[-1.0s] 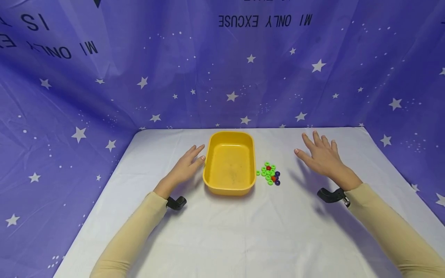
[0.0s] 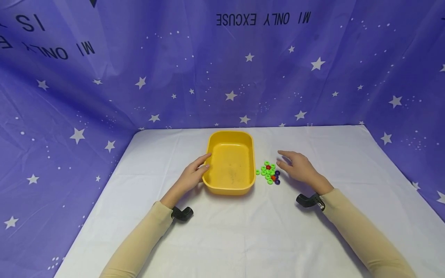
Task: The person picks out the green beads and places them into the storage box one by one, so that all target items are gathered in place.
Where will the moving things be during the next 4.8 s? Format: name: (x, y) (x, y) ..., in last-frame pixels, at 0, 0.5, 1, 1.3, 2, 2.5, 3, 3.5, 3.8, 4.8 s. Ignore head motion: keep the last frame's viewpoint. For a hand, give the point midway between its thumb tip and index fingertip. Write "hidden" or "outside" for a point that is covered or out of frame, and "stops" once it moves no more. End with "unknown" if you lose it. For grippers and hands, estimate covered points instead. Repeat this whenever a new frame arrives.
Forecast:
green bead: (273, 166) (273, 166) (272, 164) (272, 164) (273, 161) (261, 154) (240, 154) (225, 162) (217, 168) (216, 179)
right hand: (278, 157) (273, 163) (272, 165) (272, 165) (272, 162) (260, 154) (239, 155) (222, 163) (215, 169) (214, 180)

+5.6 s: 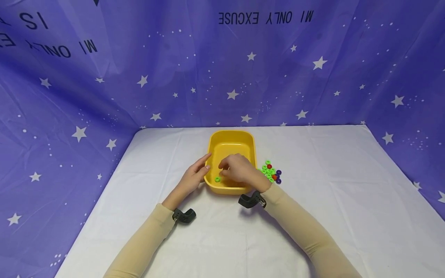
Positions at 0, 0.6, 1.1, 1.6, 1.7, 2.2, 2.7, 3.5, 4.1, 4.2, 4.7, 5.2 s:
green bead: (268, 162) (268, 162) (268, 162) (268, 162) (268, 162) (268, 162) (267, 161) (268, 160) (263, 153) (261, 152) (238, 157) (223, 164)
right hand: (218, 171) (245, 150) (265, 150) (269, 156) (269, 157) (267, 161) (266, 161) (266, 161) (262, 154) (259, 153) (237, 159) (223, 166)

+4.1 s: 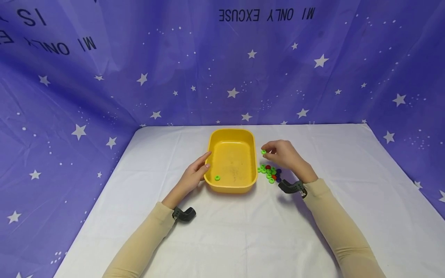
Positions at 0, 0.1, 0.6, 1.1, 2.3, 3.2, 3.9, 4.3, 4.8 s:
green bead: (264, 152) (261, 151) (238, 155) (223, 163) (221, 175) stops
right hand: (263, 153) (259, 152) (237, 157) (223, 165) (219, 176) (219, 179) (233, 160) (258, 154) (273, 163)

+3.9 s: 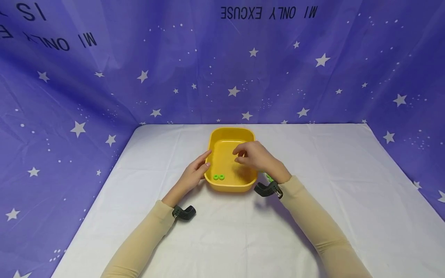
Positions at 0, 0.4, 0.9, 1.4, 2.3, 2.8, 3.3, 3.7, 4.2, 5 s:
green bead: (274, 168) (274, 168) (274, 168) (273, 167) (273, 165) (267, 155) (247, 153) (232, 158) (224, 167) (226, 174)
right hand: (234, 159) (258, 153) (274, 162) (273, 167) (272, 166) (266, 157) (245, 155) (230, 161) (223, 169) (223, 176)

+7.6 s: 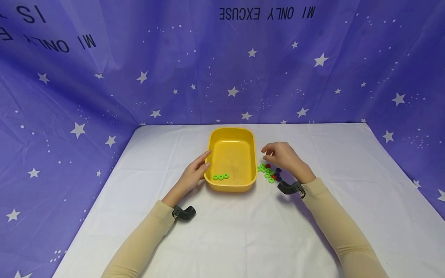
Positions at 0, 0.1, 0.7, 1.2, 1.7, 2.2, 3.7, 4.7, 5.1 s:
green bead: (263, 166) (263, 166) (263, 166) (262, 164) (262, 163) (263, 162) (226, 160) (224, 169) (224, 170)
right hand: (262, 155) (263, 156) (261, 163) (261, 165) (260, 165) (262, 163) (224, 161) (224, 170) (224, 171)

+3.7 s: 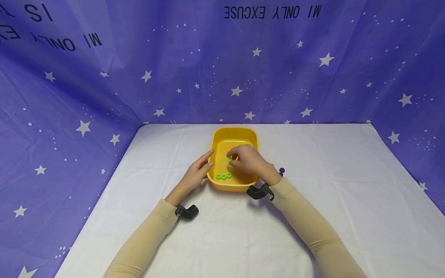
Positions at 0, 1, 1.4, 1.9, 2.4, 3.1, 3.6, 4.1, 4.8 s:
green bead: (229, 159) (227, 169) stops
right hand: (228, 161) (227, 169) (227, 171) (227, 169) (245, 151) (266, 157) (262, 163) (260, 169) (260, 168)

